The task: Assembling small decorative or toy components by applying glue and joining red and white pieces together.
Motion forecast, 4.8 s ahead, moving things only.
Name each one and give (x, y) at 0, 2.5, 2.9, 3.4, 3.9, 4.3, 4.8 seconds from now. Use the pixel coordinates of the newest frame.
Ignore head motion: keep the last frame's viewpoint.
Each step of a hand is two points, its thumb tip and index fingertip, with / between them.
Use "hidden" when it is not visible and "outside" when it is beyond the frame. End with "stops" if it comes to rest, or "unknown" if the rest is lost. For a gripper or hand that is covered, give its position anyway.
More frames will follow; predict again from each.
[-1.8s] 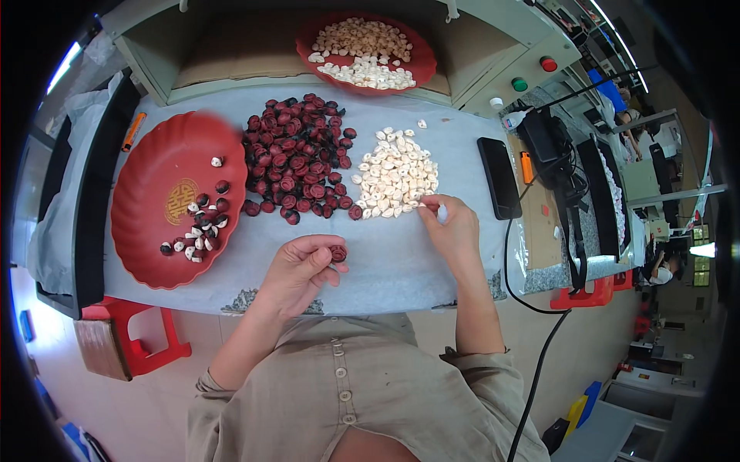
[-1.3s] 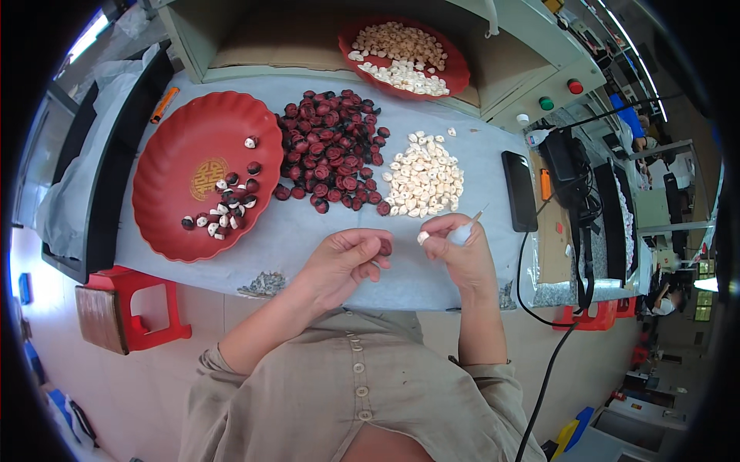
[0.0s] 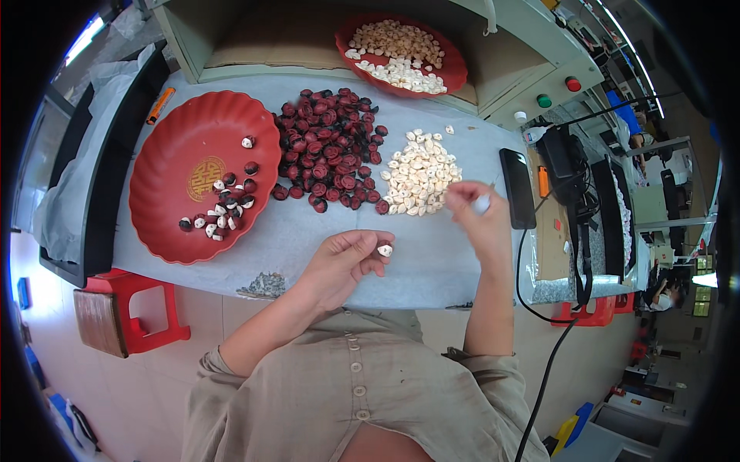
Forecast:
small translucent glue bottle: (481, 203) (464, 234) (462, 234) (451, 241) (439, 265) stops
dark red round piece: hidden hidden (351, 225) (376, 238) (373, 243) stops
left hand: (376, 243)/(389, 240) (332, 213)/(339, 191) (350, 222)/(354, 214) (366, 234)/(382, 225) (363, 234)/(384, 232) stops
right hand: (443, 200)/(445, 190) (461, 227)/(461, 217) (465, 232)/(463, 216) (460, 244)/(457, 228) (430, 268)/(443, 254) (422, 271)/(437, 254) (418, 270)/(438, 253)

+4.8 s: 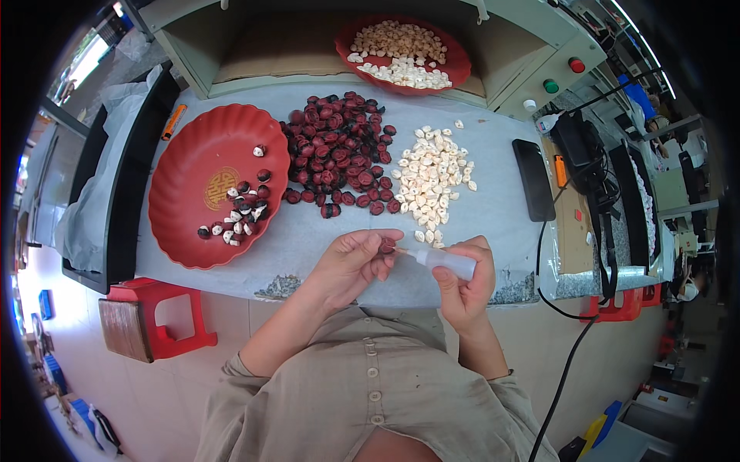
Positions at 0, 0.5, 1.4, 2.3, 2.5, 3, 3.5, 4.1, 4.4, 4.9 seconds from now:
small translucent glue bottle: (447, 262) (446, 266) (451, 255) (448, 251) (445, 248) (483, 230) (480, 266) (464, 267) (476, 251) (435, 257)
small white piece: hidden hidden hidden hidden hidden (441, 255) (440, 253) (444, 256) (446, 248) (401, 247)
right hand: (432, 268)/(451, 249) (428, 271)/(451, 252) (442, 257)/(454, 245) (437, 253)/(451, 238) (433, 252)/(448, 235) (468, 241)/(476, 222) (465, 256)/(464, 246) (452, 262)/(454, 253) (443, 254)/(442, 244) (408, 257)/(404, 240)

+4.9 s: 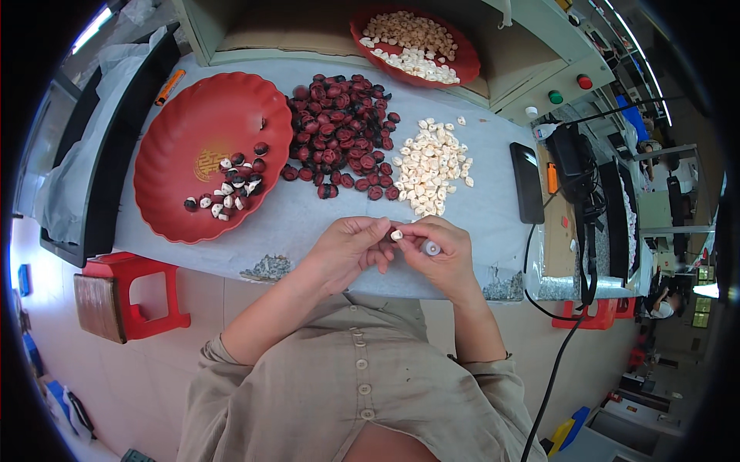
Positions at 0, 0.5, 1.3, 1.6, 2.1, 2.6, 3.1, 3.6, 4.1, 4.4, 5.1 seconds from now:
small translucent glue bottle: (431, 247) (423, 256) (472, 236) (472, 234) (470, 236) (471, 238) (469, 237) (468, 233) (453, 242) (444, 250) (441, 250)
dark red round piece: (391, 234) (385, 237) (384, 233) (380, 233) (378, 240) (267, 183) hidden hidden hidden hidden hidden
small white piece: (397, 234) (388, 238) (384, 234) (377, 236) (375, 243) (267, 184) hidden hidden hidden hidden hidden
dark red round piece: hidden hidden (375, 193) (375, 193) (375, 193) (375, 193) (375, 193) (387, 206) (383, 224) stops
left hand: (383, 219)/(401, 233) (384, 217)/(402, 230) (381, 223)/(395, 226) (375, 226)/(390, 223) (375, 237)/(387, 232) (278, 190)/(277, 172) (333, 200)/(334, 189) (381, 217)/(382, 201) (368, 219)/(384, 211) stops
right hand: (403, 245)/(401, 227) (400, 248)/(399, 231) (479, 230)/(476, 213) (480, 230)/(476, 214) (476, 232)/(473, 216) (477, 234)/(475, 218) (475, 233)/(472, 216) (468, 236)/(470, 219) (448, 246)/(457, 228) (432, 257)/(446, 239) (426, 257)/(444, 239)

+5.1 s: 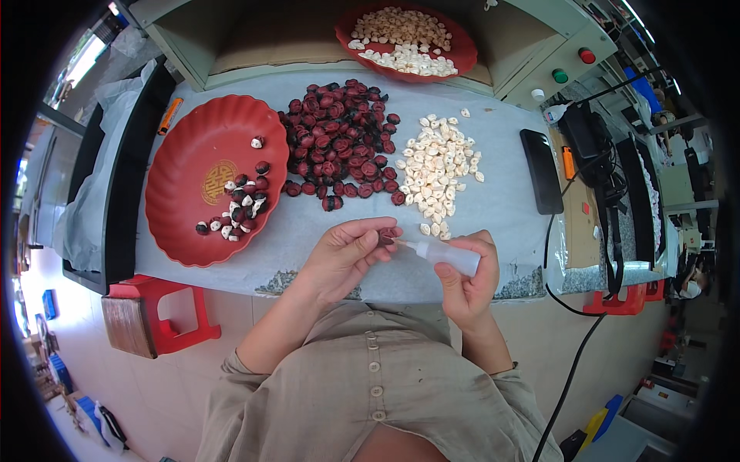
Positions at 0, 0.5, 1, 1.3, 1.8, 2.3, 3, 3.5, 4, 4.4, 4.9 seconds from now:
small translucent glue bottle: (450, 255) (448, 256) (451, 260) (461, 254) (452, 248) (453, 241) (495, 237) (473, 230) (463, 224) (455, 213) (450, 225)
right hand: (434, 264)/(452, 244) (433, 263)/(454, 243) (437, 266)/(457, 245) (444, 260)/(463, 241) (442, 253)/(454, 234) (442, 247)/(453, 226) (493, 240)/(495, 222) (452, 230)/(453, 219) (447, 226)/(451, 217) (445, 218)/(446, 211) (444, 228)/(444, 214)

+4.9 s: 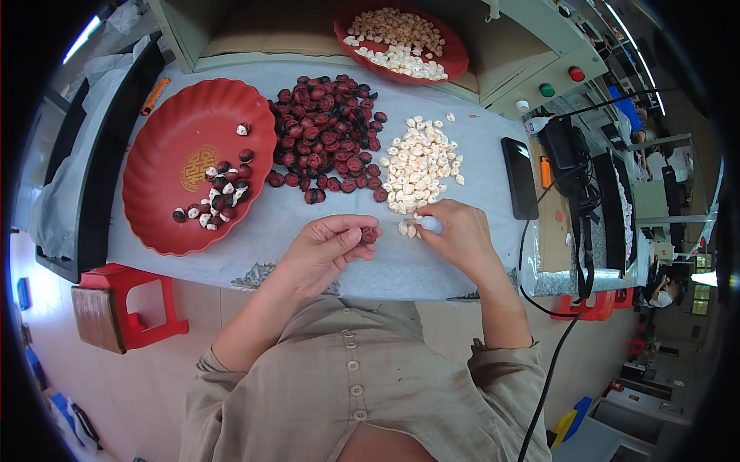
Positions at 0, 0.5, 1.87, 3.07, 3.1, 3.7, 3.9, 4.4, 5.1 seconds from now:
small translucent glue bottle: (429, 224) (426, 233) (461, 229) (455, 232) (456, 233) (465, 226) (450, 228) (428, 252) (424, 250)
small white piece: (417, 216) (389, 233) hidden hidden hidden hidden hidden hidden hidden
dark red round piece: hidden hidden hidden hidden hidden (344, 218) (362, 225) stops
left hand: (356, 231)/(372, 221) (364, 227)/(380, 222) (375, 241)/(382, 230) (309, 199)/(303, 189) (319, 199)/(310, 189) (328, 213)/(341, 206) (343, 216)/(362, 211) (341, 216)/(364, 213) (340, 217)/(362, 217)
right hand: (424, 227)/(424, 214) (397, 240)/(394, 225) (453, 231)/(456, 208) (457, 232)/(455, 216) (458, 232)/(455, 216) (486, 227)/(472, 212) (474, 226)/(459, 213) (417, 258)/(434, 240) (410, 258)/(429, 238)

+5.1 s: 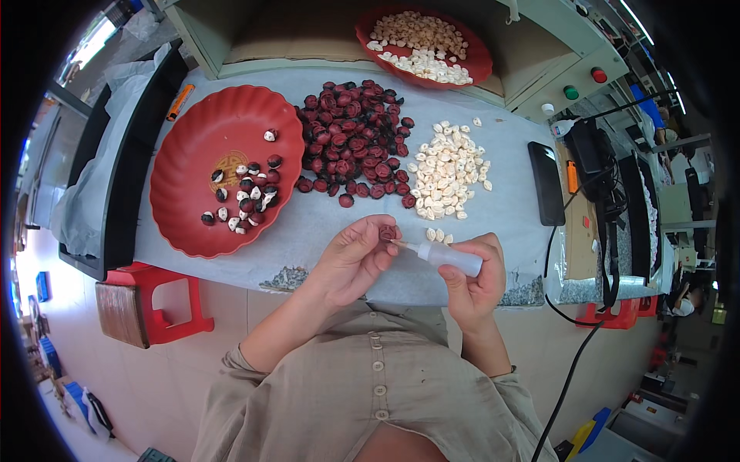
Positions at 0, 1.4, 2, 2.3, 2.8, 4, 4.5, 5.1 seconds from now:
small translucent glue bottle: (451, 258) (462, 248) (459, 243) (459, 239) (464, 237) (476, 254) (472, 248) (440, 237)
small white piece: (449, 239) hidden hidden hidden hidden (451, 250) (452, 252) (405, 241)
left hand: (368, 223)/(390, 223) (374, 224)/(396, 225) (374, 226)/(396, 231) (376, 227)/(397, 231) (379, 228)/(400, 232) (374, 231)/(395, 235) (379, 231)/(399, 233) (384, 227)/(404, 229)
right hand: (437, 265)/(456, 245) (459, 248)/(465, 236) (452, 244)/(461, 230) (448, 244)/(461, 228) (452, 241)/(467, 221) (457, 253)/(461, 245) (457, 255)/(461, 246) (410, 245)/(408, 232)

